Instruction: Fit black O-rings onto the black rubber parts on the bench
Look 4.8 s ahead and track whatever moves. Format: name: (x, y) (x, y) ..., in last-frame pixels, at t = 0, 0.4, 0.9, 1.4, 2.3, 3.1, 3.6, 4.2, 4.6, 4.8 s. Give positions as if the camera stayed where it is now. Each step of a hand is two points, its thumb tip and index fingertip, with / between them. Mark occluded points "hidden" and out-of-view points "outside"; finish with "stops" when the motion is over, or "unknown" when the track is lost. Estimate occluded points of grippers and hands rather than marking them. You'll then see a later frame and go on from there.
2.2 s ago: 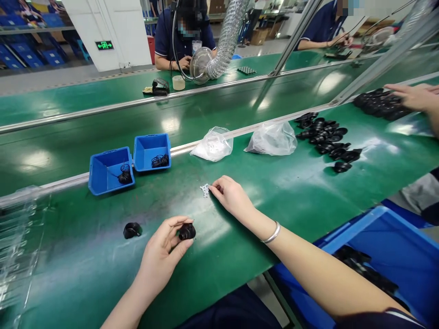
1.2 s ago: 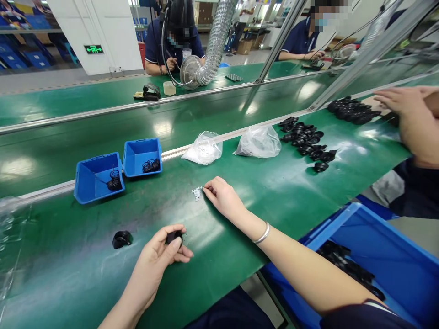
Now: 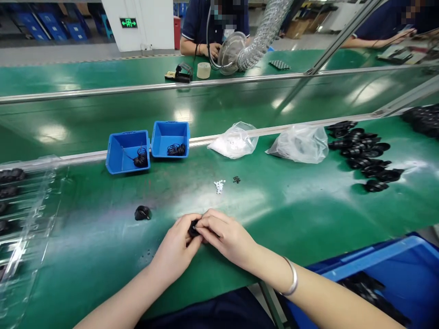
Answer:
round black rubber part: (194, 228) (195, 227) (194, 227) (196, 228) (195, 229) (201, 228) (229, 207) hidden hidden hidden
round black rubber part: (143, 213) (143, 213) (143, 213) (143, 213) (143, 213) (143, 213) (143, 213) (167, 215) (190, 226) (188, 223)
left hand: (200, 235)/(204, 221) (197, 235)/(204, 216) (204, 234)/(203, 217) (208, 235)/(204, 218) (202, 239)/(206, 220) (198, 225)/(207, 220) (190, 224)/(186, 198) (170, 217)/(171, 206) (202, 233)/(202, 217) (199, 227)/(197, 212)
right hand: (201, 227)/(197, 232) (200, 228)/(196, 231) (238, 189)/(235, 194) (244, 180)/(243, 184) (204, 234)/(196, 230) (214, 227)/(203, 213) (227, 213)/(226, 199) (238, 187)/(236, 191) (227, 179)/(224, 181) (226, 182)/(225, 186)

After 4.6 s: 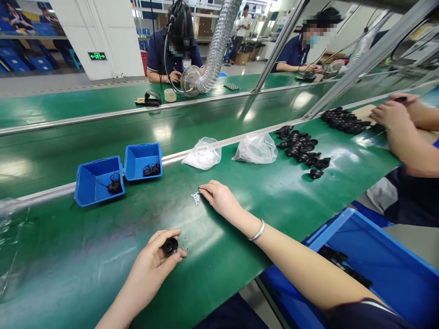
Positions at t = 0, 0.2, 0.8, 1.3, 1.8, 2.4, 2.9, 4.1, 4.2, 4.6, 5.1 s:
round black rubber part: (170, 246) (168, 244) (153, 239) (149, 241) (170, 239) (174, 244) (174, 241) (178, 241) stops
left hand: (181, 250)/(182, 233) (178, 245)/(176, 230) (154, 228)/(168, 234) (150, 228)/(166, 242) (181, 242)/(177, 228) (175, 255)/(182, 234) (181, 243)/(181, 232) (186, 248)/(184, 234) (186, 250)/(184, 234) (183, 253)/(185, 237) (180, 255)/(184, 233)
right hand: (202, 191)/(199, 193) (201, 194)/(201, 198) (203, 194)/(204, 199) (204, 195)/(205, 200) (191, 222)/(189, 226) (180, 248)/(176, 249) (206, 206)/(203, 207) (190, 234)/(186, 237) (184, 241)/(179, 244) (185, 248)/(176, 245) (189, 255)/(173, 243)

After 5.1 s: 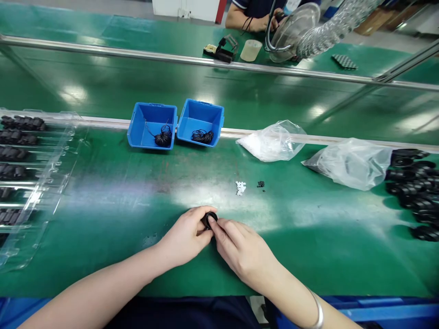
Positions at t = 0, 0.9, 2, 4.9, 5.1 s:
left hand: (209, 233)/(219, 215) (212, 232)/(218, 217) (223, 220)/(226, 217) outside outside
right hand: (220, 238)/(208, 220) (220, 239)/(210, 219) (237, 220)/(228, 203) outside outside

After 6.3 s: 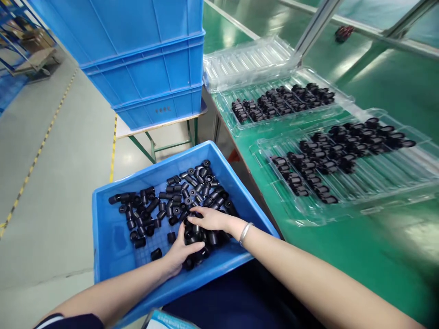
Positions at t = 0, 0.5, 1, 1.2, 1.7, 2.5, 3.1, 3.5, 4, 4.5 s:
handful of black cylindrical parts: (196, 236) (200, 240) (194, 201) (197, 181) outside outside outside stops
left hand: (203, 242)/(189, 218) (206, 230)/(192, 218) (210, 210)/(195, 191) (225, 202)/(210, 177) unknown
right hand: (188, 222)/(189, 212) (193, 220)/(192, 218) (198, 195)/(197, 189) (212, 183)/(212, 172) unknown

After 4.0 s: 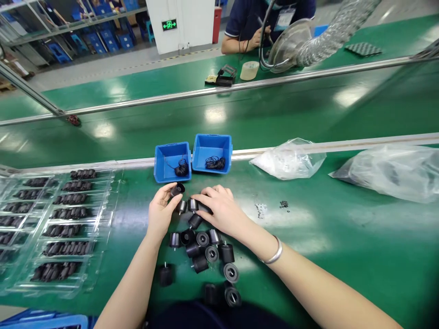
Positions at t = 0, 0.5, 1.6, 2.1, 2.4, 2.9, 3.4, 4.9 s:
black cylinder with metal pin: (178, 189) (170, 192) (173, 194) (170, 194) (173, 192) stops
black cylinder with metal pin: hidden (195, 201) (200, 186) (185, 193) stops
black cylinder with metal pin: (181, 207) (181, 207) (181, 207) (181, 207) (181, 212) (181, 206) (170, 204) (163, 197)
black cylinder with metal pin: hidden hidden (200, 213) (200, 213) (202, 211) (206, 191) (205, 191) (196, 191)
black cylinder with metal pin: (176, 239) (176, 239) (176, 239) (176, 239) (176, 239) (176, 239) (176, 239) (166, 223)
black cylinder with metal pin: (195, 220) (195, 220) (195, 220) (195, 220) (195, 220) (195, 220) (195, 220) (208, 200)
left hand: (181, 195)/(176, 184) (165, 192)/(172, 188) (170, 194)/(171, 187) (168, 199)/(168, 192) (185, 211)/(182, 204) (182, 209)/(182, 197) (166, 199)/(169, 192) (168, 230)/(169, 218)
right hand: (197, 211)/(192, 198) (194, 207)/(189, 198) (203, 180)/(200, 185) (193, 198)/(189, 188) (202, 216)/(197, 206) (207, 191)/(201, 184) (204, 194)/(200, 185) (209, 201)/(202, 195)

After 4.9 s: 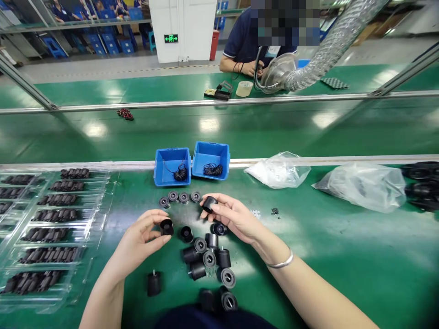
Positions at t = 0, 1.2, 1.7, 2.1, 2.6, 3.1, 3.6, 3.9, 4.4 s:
black cylinder with metal pin: (166, 227) (152, 213) (164, 214) (163, 210) stops
black cylinder with metal pin: (209, 204) (207, 199) (192, 212) (176, 205) stops
black cylinder with metal pin: (186, 234) (186, 234) (186, 234) (186, 234) (186, 234) (181, 229) (183, 225) (184, 225) (188, 213)
black cylinder with metal pin: (219, 228) (219, 228) (219, 228) (219, 228) (219, 228) (222, 230) (221, 213) (220, 209) (205, 212)
left hand: (167, 234)/(169, 222) (155, 216)/(156, 208) (166, 219)/(161, 212) (165, 215)/(160, 211) (169, 221)/(165, 215) (181, 234)/(184, 223) (183, 225)/(186, 213) (181, 222)/(183, 216) (188, 217)/(191, 206)
right hand: (210, 205)/(203, 199) (207, 205)/(202, 195) (196, 217)/(191, 210) (182, 213)/(178, 213) (214, 218)/(208, 209) (219, 234)/(211, 227) (223, 219)/(215, 201) (222, 204)/(215, 203) (204, 219)/(201, 202)

